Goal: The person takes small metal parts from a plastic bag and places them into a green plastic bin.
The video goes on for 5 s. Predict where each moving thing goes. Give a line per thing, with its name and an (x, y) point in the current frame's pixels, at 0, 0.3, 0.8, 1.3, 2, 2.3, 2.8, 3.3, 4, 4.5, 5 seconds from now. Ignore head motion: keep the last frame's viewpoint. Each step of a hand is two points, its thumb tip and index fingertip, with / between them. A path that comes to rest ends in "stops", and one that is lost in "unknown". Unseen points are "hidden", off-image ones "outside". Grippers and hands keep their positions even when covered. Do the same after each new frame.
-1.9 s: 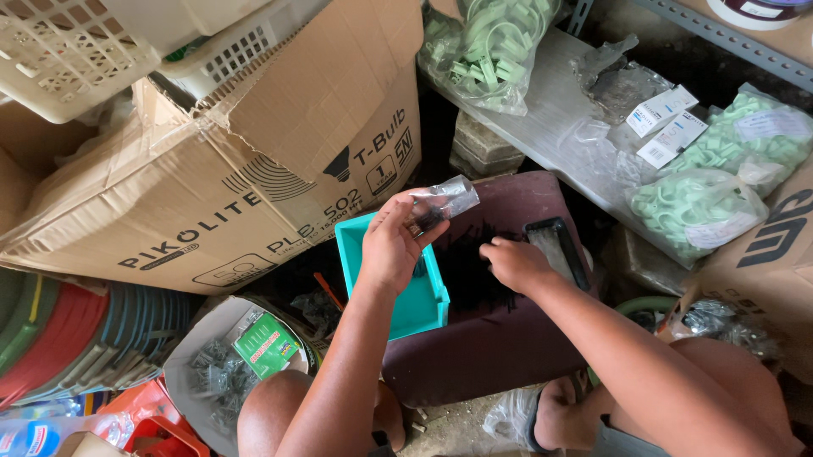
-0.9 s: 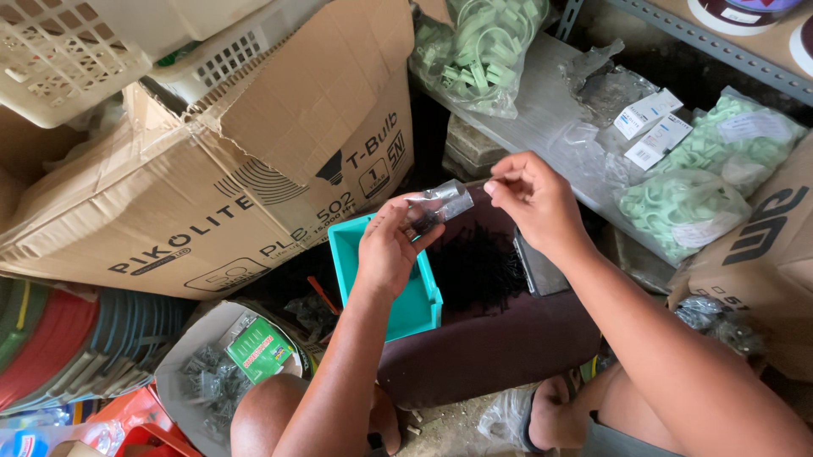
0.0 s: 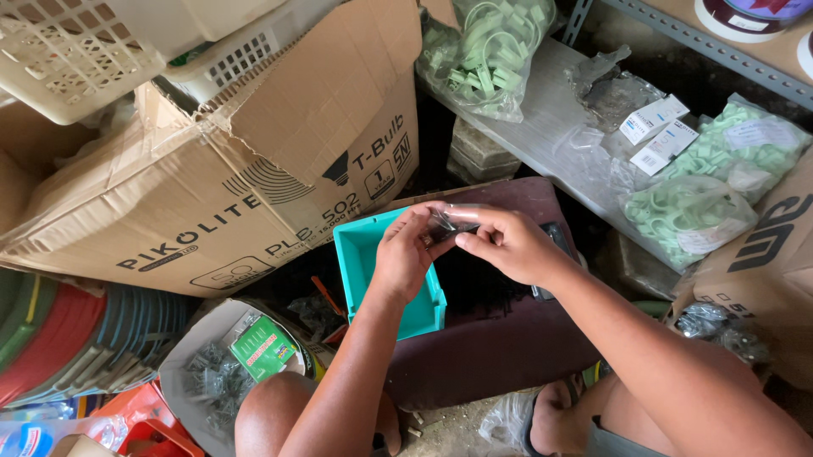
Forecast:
small clear plastic bag: (448, 221) (451, 214) (451, 212) (439, 206) (442, 204) (439, 204) (452, 211) (456, 214) (455, 218) (444, 207) (446, 208)
left hand: (424, 213)/(440, 205) (423, 213)/(438, 205) (420, 211)/(435, 202) (405, 202)/(419, 194) (405, 200)/(421, 191) (403, 202)/(417, 194) (414, 208)/(430, 201) (421, 210)/(436, 203) (426, 211)/(441, 203) (409, 205)/(422, 196) (411, 205)/(424, 197)
right hand: (460, 239)/(447, 213) (471, 229)/(462, 216) (473, 223)/(471, 217) (471, 274)/(478, 285) (477, 312)/(480, 318) (462, 252)/(460, 253) (496, 199)/(495, 190) (488, 203)/(480, 199) (474, 229)/(461, 213) (488, 212)/(486, 211) (469, 260)/(465, 258)

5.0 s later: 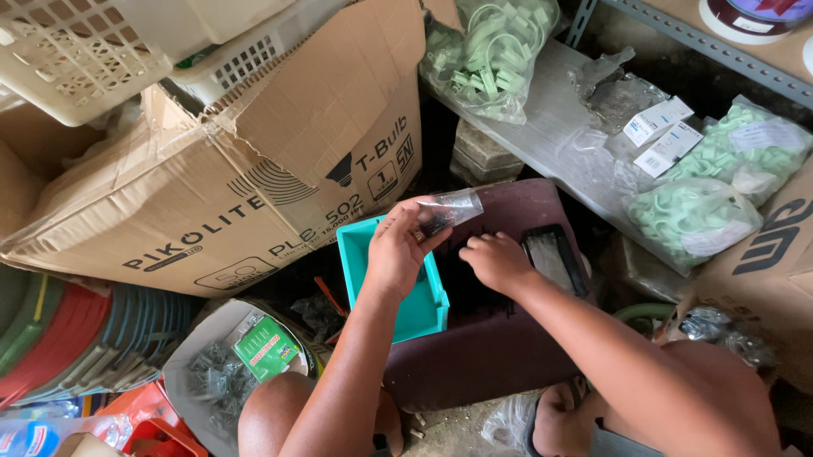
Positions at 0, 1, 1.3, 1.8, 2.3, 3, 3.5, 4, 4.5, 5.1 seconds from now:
small clear plastic bag: (450, 209) (446, 207) (447, 206) (454, 212) (453, 220) (452, 209) (448, 207) (446, 209) (465, 275) (465, 265)
left hand: (415, 207)/(428, 198) (409, 205)/(425, 197) (410, 205)/(425, 197) (418, 209)/(431, 201) (427, 212)/(441, 204) (417, 209)/(430, 201) (413, 206)/(427, 197) (408, 206)/(424, 197) (438, 234)/(459, 240) (436, 228)/(460, 235)
right hand: (473, 262)/(469, 259) (474, 224)/(471, 222) (488, 191)/(483, 185) (493, 205)/(493, 196) (459, 228)/(449, 212) (496, 197)/(488, 191) (479, 278)/(474, 277) (479, 274)/(479, 278) (483, 253)/(484, 260) (467, 238)/(464, 237)

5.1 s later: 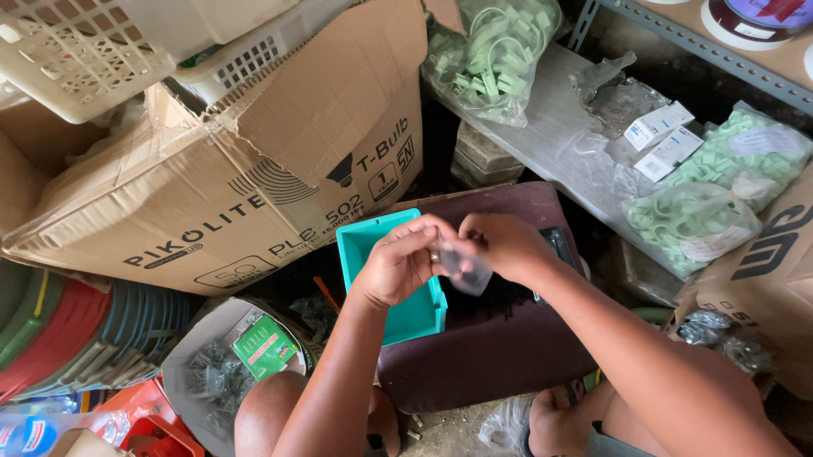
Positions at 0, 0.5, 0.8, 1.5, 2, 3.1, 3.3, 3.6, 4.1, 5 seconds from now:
small clear plastic bag: (462, 265) (450, 208) (457, 213) (457, 216) (447, 208) (448, 208) (447, 208) (447, 208) (450, 208) (453, 217)
left hand: (434, 228)/(458, 235) (412, 208)/(429, 199) (425, 211)/(441, 202) (425, 214)/(443, 204) (409, 208)/(425, 198) (410, 207)/(427, 197) (409, 206)/(425, 197) (410, 207)/(425, 196) (413, 208)/(428, 198) (426, 212)/(442, 204)
right hand: (466, 239)/(463, 238) (518, 184)/(518, 170) (485, 208)/(476, 195) (479, 223)/(475, 213) (485, 241)/(482, 238) (491, 265)/(473, 257) (493, 263)/(482, 260) (481, 224)/(479, 217) (495, 193)/(497, 181) (470, 219)/(465, 201)

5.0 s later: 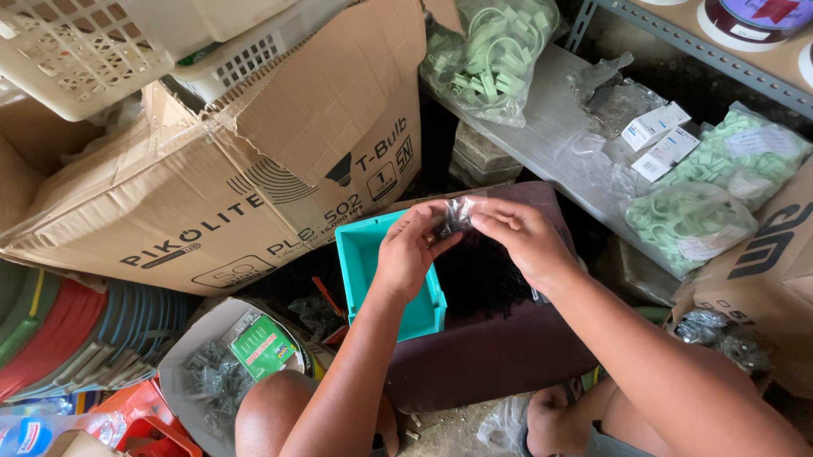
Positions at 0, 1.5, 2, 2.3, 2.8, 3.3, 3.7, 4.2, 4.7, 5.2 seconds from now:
left hand: (426, 212)/(442, 204) (410, 206)/(425, 196) (409, 205)/(424, 194) (408, 204)/(423, 194) (420, 209)/(435, 200) (425, 212)/(443, 201) (428, 213)/(446, 202) (412, 206)/(427, 195) stops
right hand: (470, 219)/(466, 200) (459, 276)/(459, 277) (473, 238)/(471, 240) (495, 191)/(498, 181) (477, 207)/(469, 194) (463, 231)/(457, 209) (462, 229)/(455, 212) (490, 208)/(487, 203) (471, 263)/(471, 261) (458, 240)/(458, 236)

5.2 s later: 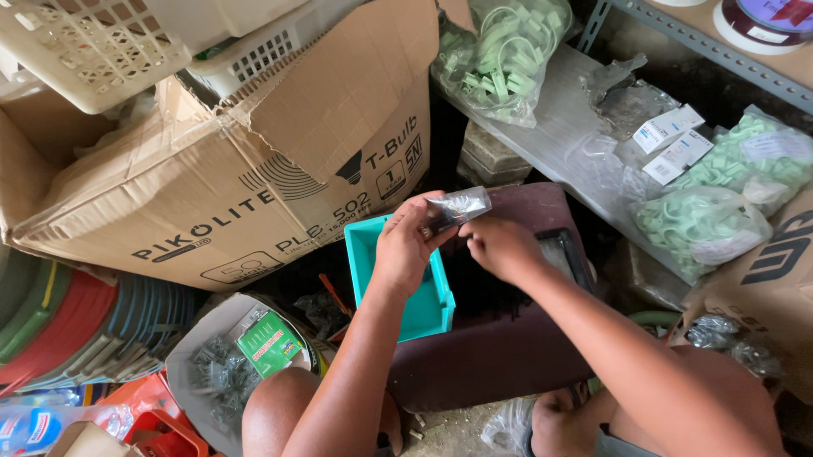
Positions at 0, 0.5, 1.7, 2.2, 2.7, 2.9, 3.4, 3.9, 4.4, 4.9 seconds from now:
right hand: (468, 239)/(467, 236) (520, 187)/(524, 175) (489, 211)/(483, 201) (483, 262)/(484, 269) (473, 261)/(482, 266) (479, 224)/(479, 219) (501, 194)/(491, 188) (465, 219)/(455, 202) (489, 204)/(485, 197) (475, 267)/(478, 272)

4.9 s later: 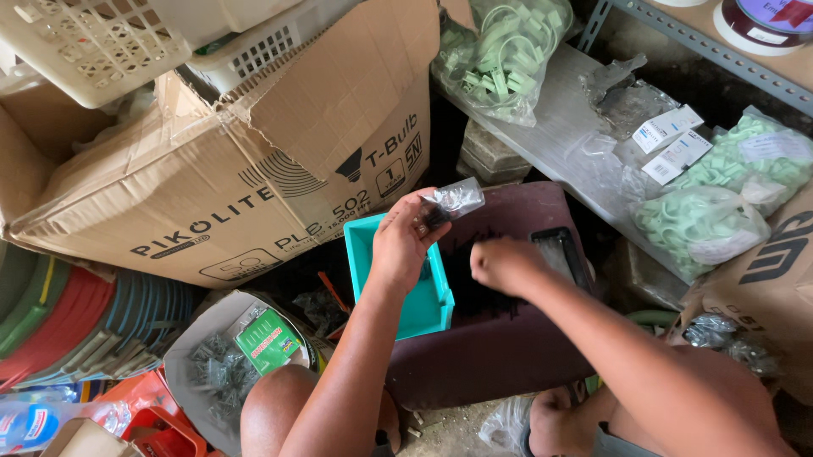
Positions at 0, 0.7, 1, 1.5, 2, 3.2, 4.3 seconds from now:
small clear plastic bag: (452, 202) (453, 203) (453, 202) (461, 205) (466, 212) (457, 202) (455, 203)
left hand: (416, 201)/(431, 191) (415, 202)/(430, 191) (415, 200)/(431, 191) (424, 205)/(439, 194) (433, 209)/(449, 198) (420, 204)/(435, 194) (418, 201)/(433, 191)
right hand: (474, 265)/(477, 270) (482, 262)/(482, 270) (490, 218)/(490, 213) (507, 198)/(506, 185) (489, 202)/(483, 194) (477, 251)/(477, 255) (464, 279)/(466, 275)

